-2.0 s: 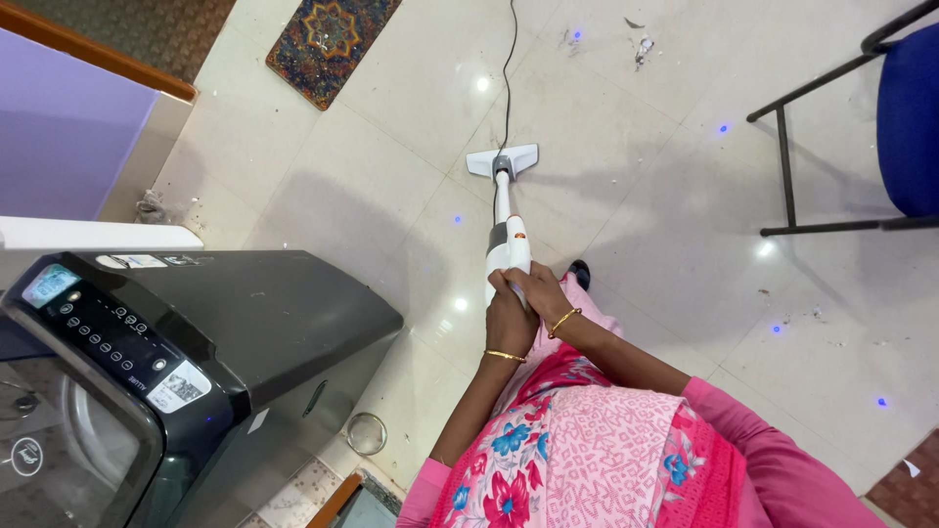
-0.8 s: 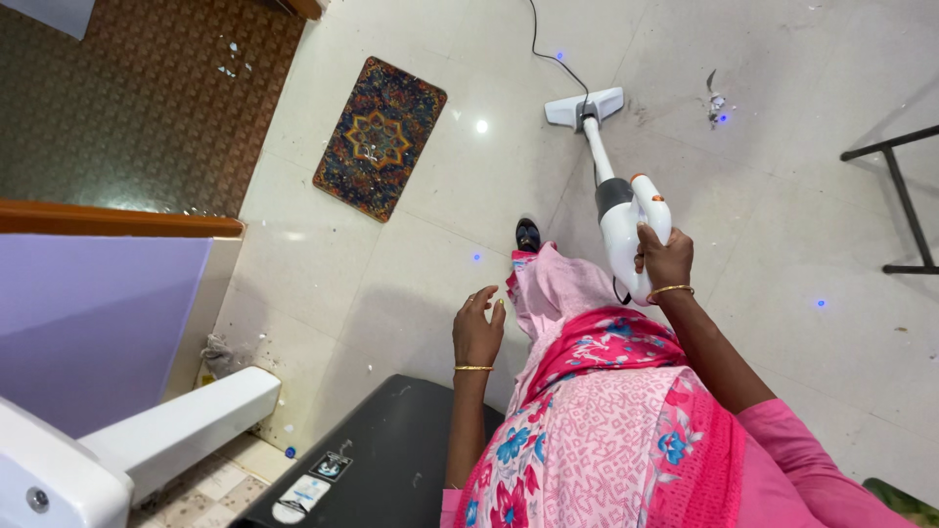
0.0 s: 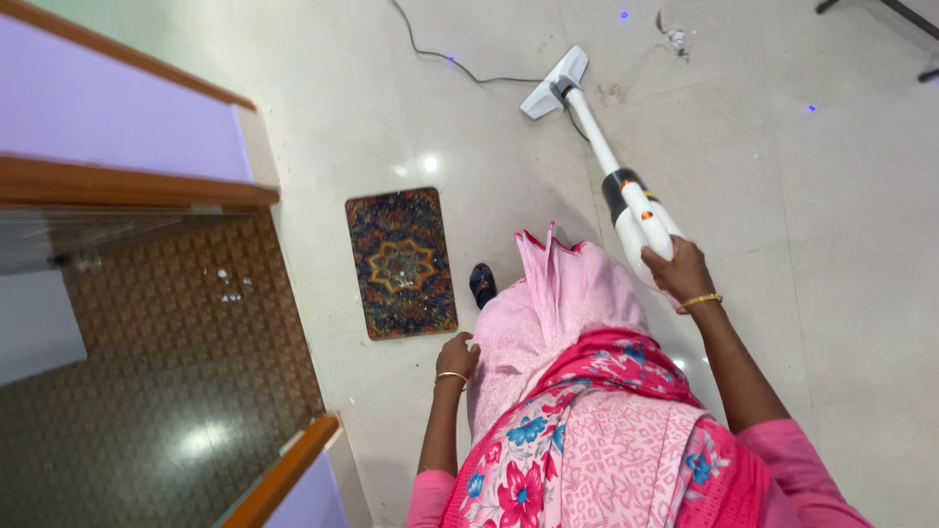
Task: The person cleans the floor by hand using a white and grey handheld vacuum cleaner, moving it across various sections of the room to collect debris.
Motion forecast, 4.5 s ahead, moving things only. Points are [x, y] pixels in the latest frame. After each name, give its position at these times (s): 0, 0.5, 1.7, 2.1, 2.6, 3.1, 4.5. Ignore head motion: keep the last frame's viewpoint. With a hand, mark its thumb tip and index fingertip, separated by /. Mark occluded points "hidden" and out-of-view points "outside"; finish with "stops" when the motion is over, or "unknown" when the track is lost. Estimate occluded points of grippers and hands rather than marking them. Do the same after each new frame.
white and grey stick vacuum cleaner: [622, 188] [567, 368] [482, 385] [438, 448] [395, 524] [387, 474] [573, 451]
left hand: [478, 344]/[469, 335] [396, 337]/[392, 337] [269, 356]/[274, 351] [274, 377]/[282, 372] [291, 413]/[297, 406] [282, 368]/[291, 364] [354, 424]/[357, 414]
right hand: [645, 247]/[653, 253] [565, 426]/[564, 430] [473, 423]/[469, 425] [431, 492]/[428, 495] outside [377, 508]/[388, 487] [563, 494]/[555, 486]

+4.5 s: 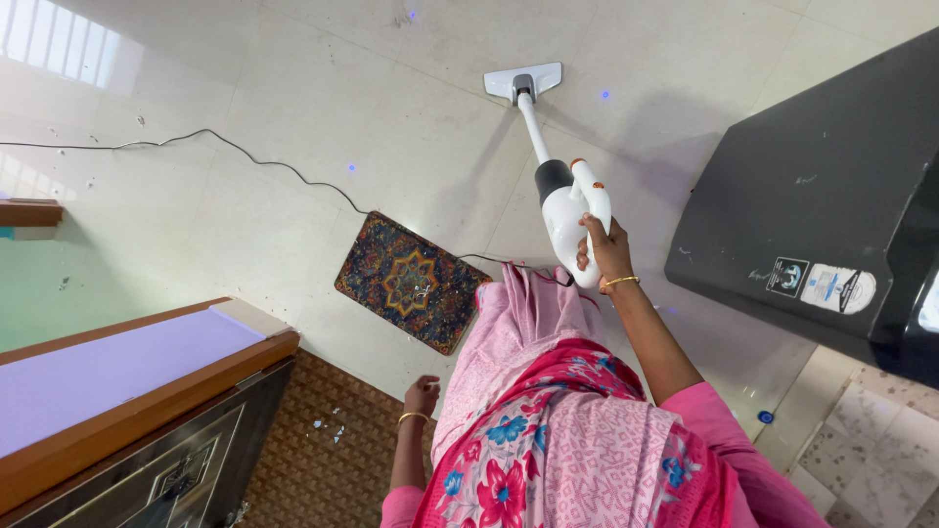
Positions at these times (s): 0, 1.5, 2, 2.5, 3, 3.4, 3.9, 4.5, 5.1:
white and grey stick vacuum cleaner: [555, 182] outside outside outside outside outside outside outside outside
left hand: [441, 379]/[440, 373] [560, 191]/[555, 198] [487, 33]/[485, 34] [466, 17]/[466, 24] outside outside outside outside outside
right hand: [585, 217]/[582, 225] outside outside outside outside outside outside outside outside

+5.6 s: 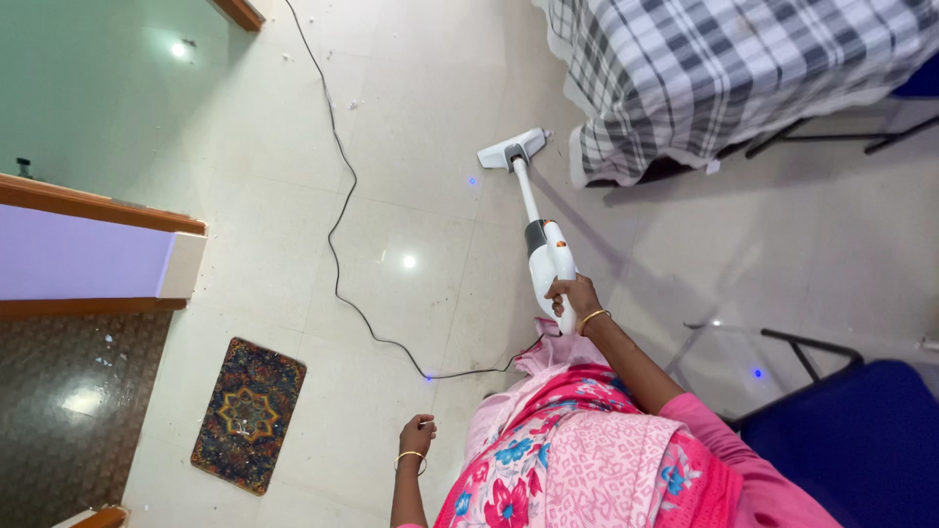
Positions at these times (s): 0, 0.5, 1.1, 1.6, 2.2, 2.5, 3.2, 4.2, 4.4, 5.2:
white and grey stick vacuum cleaner: [540, 236] [529, 117] outside outside outside outside outside outside outside outside
left hand: [434, 417]/[436, 411] [475, 376]/[476, 380] [427, 152]/[427, 152] [453, 121]/[452, 124] outside outside outside outside outside outside
right hand: [551, 295]/[556, 288] [550, 168]/[554, 162] [520, 33]/[522, 29] outside outside outside outside outside outside outside

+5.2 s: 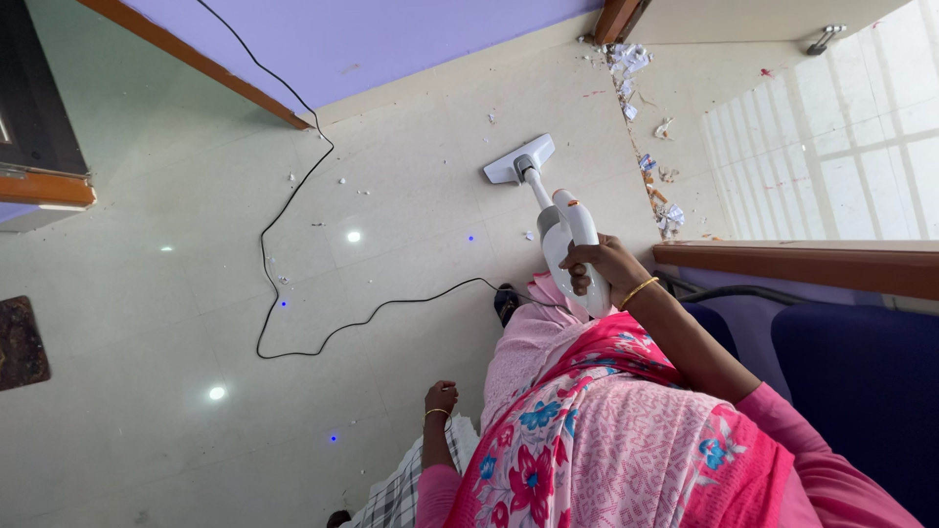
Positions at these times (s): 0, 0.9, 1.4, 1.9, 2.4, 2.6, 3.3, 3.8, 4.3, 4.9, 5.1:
white and grey stick vacuum cleaner: [555, 223] [587, 108] [499, 96] [393, 66] [384, 59] [414, 65] [542, 84] [484, 68] [427, 112] [317, 190] [266, 213]
left hand: [457, 382]/[458, 378] [521, 317]/[514, 312] [529, 298]/[525, 298] [444, 208]/[437, 207] [647, 155]/[644, 157] [696, 114]/[691, 120] [702, 176]/[690, 181] [672, 129]/[663, 128] [648, 128]/[643, 135] [531, 240]/[524, 244] [521, 232]/[517, 237]
right hand: [565, 261]/[572, 257] [620, 144]/[624, 136] [559, 103]/[555, 97] [458, 46]/[454, 36] [428, 36]/[424, 22] [461, 51]/[460, 43] [589, 61]/[582, 59] [515, 35]/[512, 31] [453, 81]/[455, 69] [340, 154]/[344, 143] [297, 180]/[301, 170]

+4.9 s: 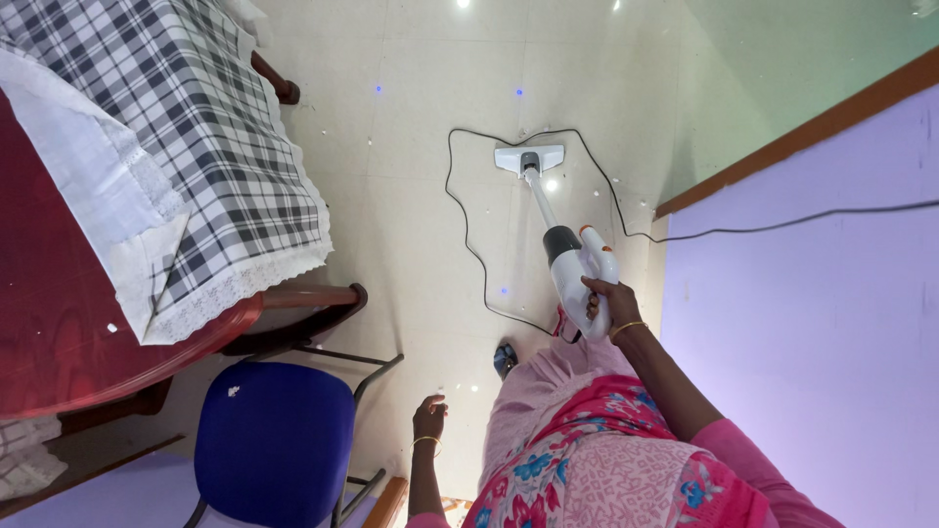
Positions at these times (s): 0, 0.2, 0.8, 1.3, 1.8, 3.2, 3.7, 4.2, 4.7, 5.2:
white and grey stick vacuum cleaner: [562, 245] [563, 188] [568, 87] [571, 188] [596, 325] [638, 324] [664, 210] [652, 279] [650, 419] outside
left hand: [446, 400]/[446, 391] [456, 395]/[455, 387] [522, 407]/[517, 401] [471, 388]/[470, 381] [437, 429]/[438, 419] [446, 475]/[448, 466] [529, 447]/[526, 438] [493, 455]/[494, 447] [447, 486]/[449, 475] outside
right hand: [585, 281]/[594, 289] [580, 229]/[589, 236] [584, 117]/[592, 126] [596, 224]/[602, 233] [631, 373]/[633, 380] [655, 365]/[659, 373] [690, 240]/[696, 250] [677, 316]/[683, 327] [674, 475]/[677, 482] outside

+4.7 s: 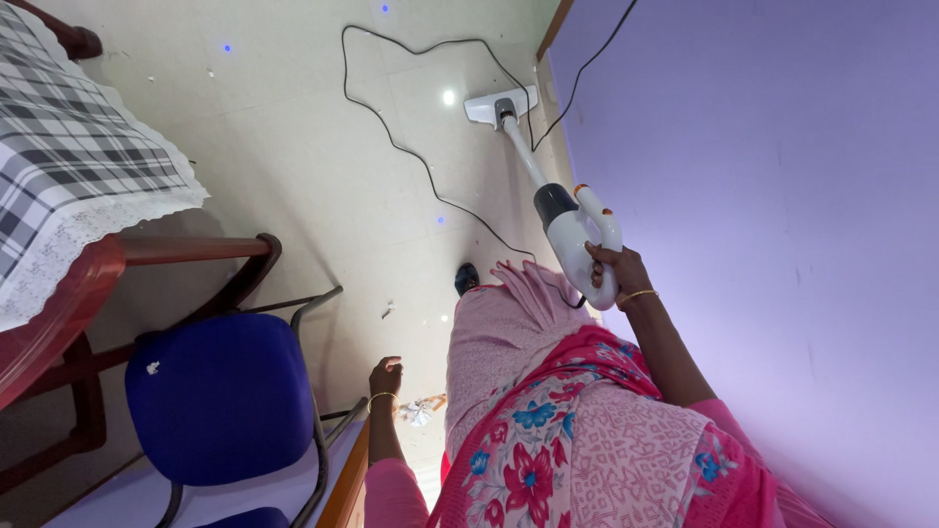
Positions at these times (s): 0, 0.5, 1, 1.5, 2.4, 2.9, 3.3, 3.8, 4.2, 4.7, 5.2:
white and grey stick vacuum cleaner: [555, 205] [614, 324] [612, 380] [585, 442] [523, 305] [455, 217] [380, 128] [412, 155] [476, 214] [452, 305] [440, 399]
left hand: [401, 360]/[401, 351] [481, 428]/[479, 421] [476, 492]/[475, 481] outside [454, 472]/[451, 462] [448, 454]/[447, 447] [329, 340]/[329, 329] [378, 374]/[379, 367] [460, 435]/[457, 428] [439, 451]/[435, 442] outside
right hand: [589, 245]/[594, 252] [645, 371]/[646, 371] [631, 428]/[636, 426] [590, 501]/[592, 488] [561, 348]/[564, 338] [492, 264]/[502, 259] [410, 180]/[422, 177] [444, 208]/[454, 204] [512, 261]/[517, 261] [519, 351]/[522, 347] [497, 426]/[500, 423]

